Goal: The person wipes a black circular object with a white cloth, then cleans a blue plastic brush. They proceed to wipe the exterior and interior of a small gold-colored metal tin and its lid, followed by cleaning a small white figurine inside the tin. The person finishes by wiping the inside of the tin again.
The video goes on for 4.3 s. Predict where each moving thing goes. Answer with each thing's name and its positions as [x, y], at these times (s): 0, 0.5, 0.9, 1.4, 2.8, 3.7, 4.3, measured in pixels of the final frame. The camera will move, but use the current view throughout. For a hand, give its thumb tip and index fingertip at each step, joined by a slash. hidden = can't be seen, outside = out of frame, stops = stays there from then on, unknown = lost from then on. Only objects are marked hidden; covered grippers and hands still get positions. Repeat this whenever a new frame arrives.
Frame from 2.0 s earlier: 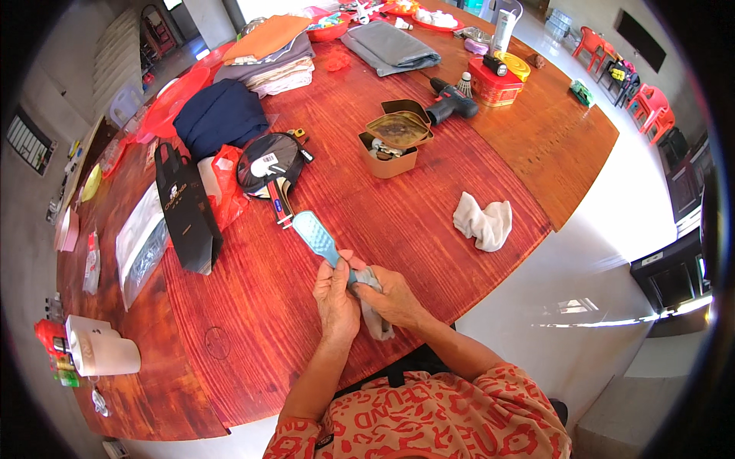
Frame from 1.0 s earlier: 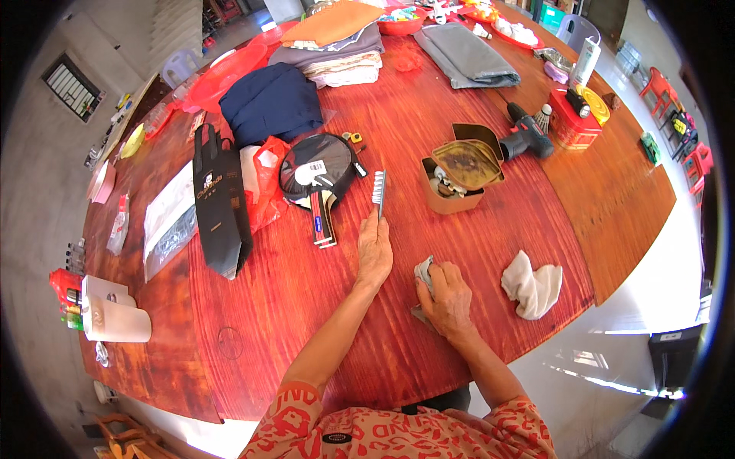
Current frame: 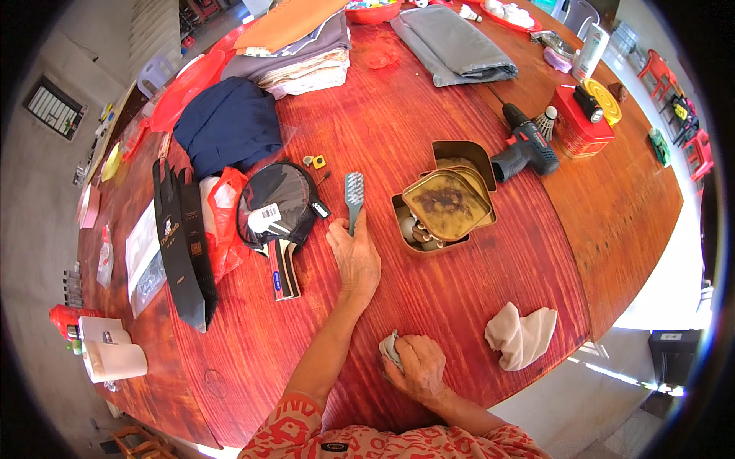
grey-blue wiping cloth: [390, 348] [398, 342] [387, 334] [383, 337] [504, 318] [467, 419] [448, 454]
tin lid with stained gold inside: [446, 204] [446, 204] [446, 204] [446, 204] [459, 300] [445, 417] [451, 435]
square tin holding white trinkets: [423, 229] [423, 229] [422, 230] [426, 232] [440, 355] stops
left hand: [364, 235]/[360, 213] [401, 230]/[383, 213] [408, 227]/[385, 201] [412, 233]/[391, 205] [415, 273]/[393, 278] [402, 353]/[414, 344] [416, 373]/[432, 362]
right hand: [389, 357]/[396, 343] [396, 347]/[404, 333] [386, 343]/[395, 329] [384, 349]/[391, 334] [511, 297]/[520, 285] [469, 417]/[469, 410] [451, 450]/[445, 448]

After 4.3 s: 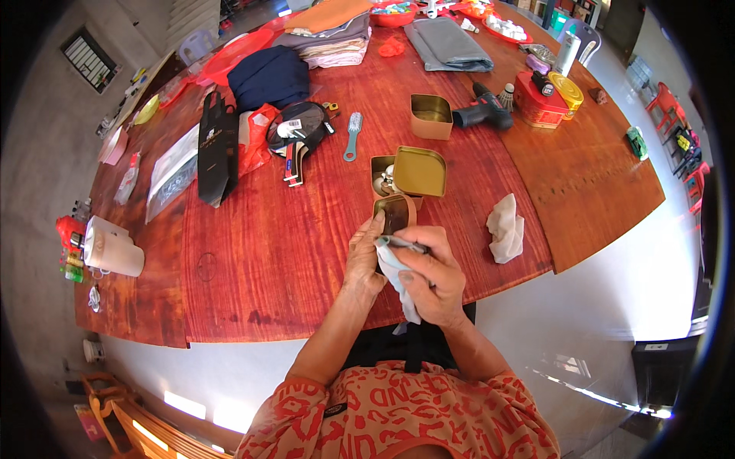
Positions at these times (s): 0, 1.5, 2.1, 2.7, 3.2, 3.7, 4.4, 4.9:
grey-blue wiping cloth: [396, 272] [424, 242] [441, 248] [384, 243] [392, 218] [407, 224] [365, 233] [416, 236]
tin lid with stained gold inside: [393, 218] [408, 276] [411, 231] [405, 210] [381, 232] [391, 236] [412, 220] [391, 234]
left hand: [376, 214]/[390, 209] [406, 247]/[412, 244] [408, 249]/[394, 212] [395, 252]/[386, 223] [376, 249]/[389, 227] [364, 248]/[381, 230] [344, 240]/[378, 223] [368, 240]/[378, 224]
right hand: [400, 275]/[392, 252] [414, 237]/[406, 223] [442, 225]/[435, 216] [388, 259]/[385, 227] [395, 231]/[396, 202] [408, 215]/[420, 186] [370, 248]/[368, 225] [424, 220]/[427, 196]

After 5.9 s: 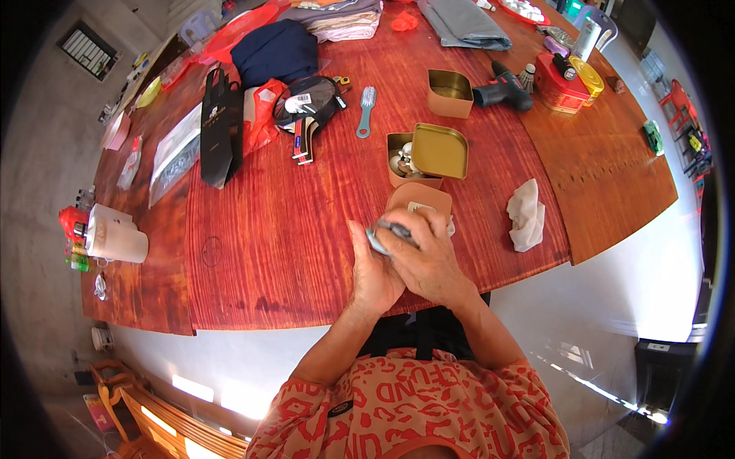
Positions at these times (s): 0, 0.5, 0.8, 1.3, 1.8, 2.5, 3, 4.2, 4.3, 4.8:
grey-blue wiping cloth: [384, 238] [406, 205] [446, 229] [422, 215] [418, 228] [424, 221] [420, 224] [451, 255] [458, 247] [441, 240]
tin lid with stained gold inside: [417, 209] [406, 236] [415, 227] [407, 231] [397, 220] [408, 233] [403, 235] [396, 226] [398, 229] [400, 237]
left hand: [346, 222]/[404, 212] [392, 233]/[409, 214] [385, 230]/[402, 213] [399, 217]/[400, 206] [375, 213]/[378, 200] [402, 227]/[403, 210] [415, 245]/[416, 220] [354, 207]/[405, 190] [355, 209]/[407, 192] [362, 214]/[403, 198]
right hand: [389, 250]/[382, 233] [416, 215]/[415, 188] [451, 208]/[449, 189] [426, 214]/[429, 186] [423, 229]/[424, 199] [427, 214]/[428, 183] [423, 220]/[424, 192] [442, 251]/[445, 228] [446, 243]/[451, 220] [439, 231]/[440, 217]

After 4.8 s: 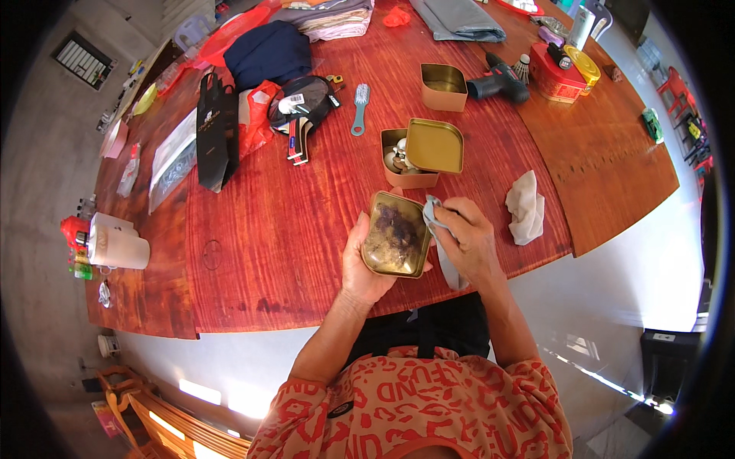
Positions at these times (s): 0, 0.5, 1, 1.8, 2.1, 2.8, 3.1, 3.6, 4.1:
grey-blue wiping cloth: [439, 235] [405, 203] [436, 233] [414, 270] [380, 258] [420, 288] [434, 287] [433, 263] [398, 221]
tin lid with stained gold inside: [396, 234] [406, 251] [396, 231] [397, 235] [405, 228] [394, 230] [393, 232] [389, 233] [407, 256]
left hand: [357, 212]/[399, 194] [370, 217]/[415, 212] [357, 210]/[397, 193] [350, 215]/[395, 190] [353, 215]/[401, 191] [343, 214]/[387, 190] [346, 213]/[394, 194] [346, 217]/[382, 191] [396, 242]/[406, 226]
right hand: [436, 227]/[436, 213] [413, 212]/[411, 192] [435, 227]/[435, 215] [408, 261]/[403, 238] [392, 272]/[378, 252] [424, 274]/[416, 259] [433, 259]/[418, 266] [435, 252]/[433, 232] [408, 234]/[404, 219]

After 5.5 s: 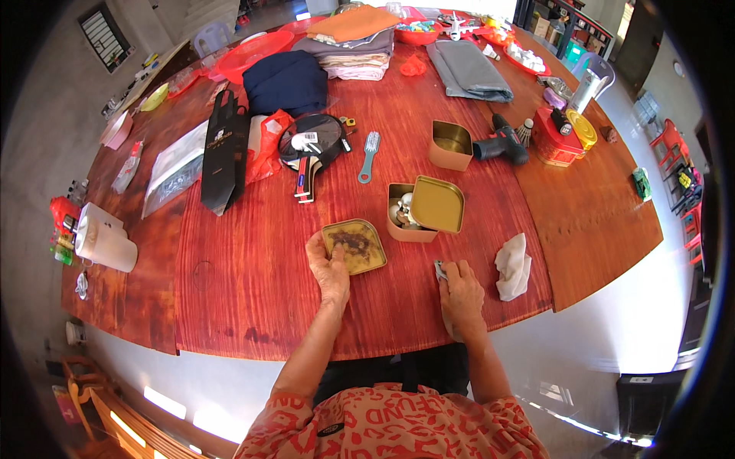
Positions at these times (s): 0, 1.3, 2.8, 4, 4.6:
grey-blue wiping cloth: [441, 279] [461, 290] [461, 290] [445, 265] [405, 288]
tin lid with stained gold inside: [354, 247] [361, 219] stops
tin lid with clean gold inside: [438, 204] [440, 204] [500, 212] [445, 238] [423, 258]
left hand: [340, 246]/[325, 233] [444, 239]/[446, 229] [476, 224]/[472, 207] [425, 263]/[422, 239] [411, 296]/[406, 263]
right hand: [444, 279]/[446, 270] [511, 287]/[511, 273] [462, 387]/[461, 383] [447, 279]/[460, 254] [413, 291]/[406, 278]

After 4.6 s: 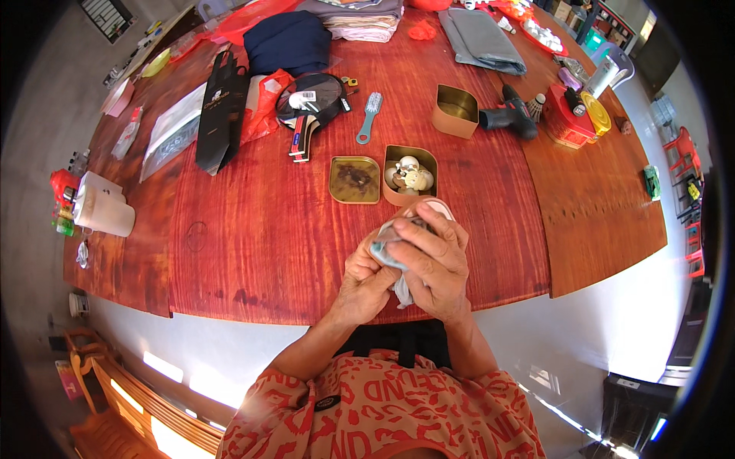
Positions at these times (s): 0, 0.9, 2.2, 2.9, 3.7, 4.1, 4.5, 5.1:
grey-blue wiping cloth: [393, 255] [386, 269] [427, 240] [438, 237] [410, 239] [397, 268] [388, 228] [405, 242]
tin lid with clean gold inside: [413, 224] [410, 249] [403, 258] [402, 265] [389, 262] [385, 230] [378, 251] [390, 267]
left hand: [400, 264]/[397, 229] [408, 286]/[413, 267] [361, 251]/[401, 234] [410, 278]/[415, 240] [384, 254]/[388, 226] [365, 232]/[372, 211] [368, 234]/[379, 214] [397, 259]/[403, 242]
right hand: [401, 259]/[394, 245] [394, 276]/[399, 260] [430, 237]/[439, 211] [437, 228]/[442, 210] [416, 229]/[416, 197] [400, 279]/[413, 245] [400, 238]/[398, 213] [399, 237]/[400, 213]

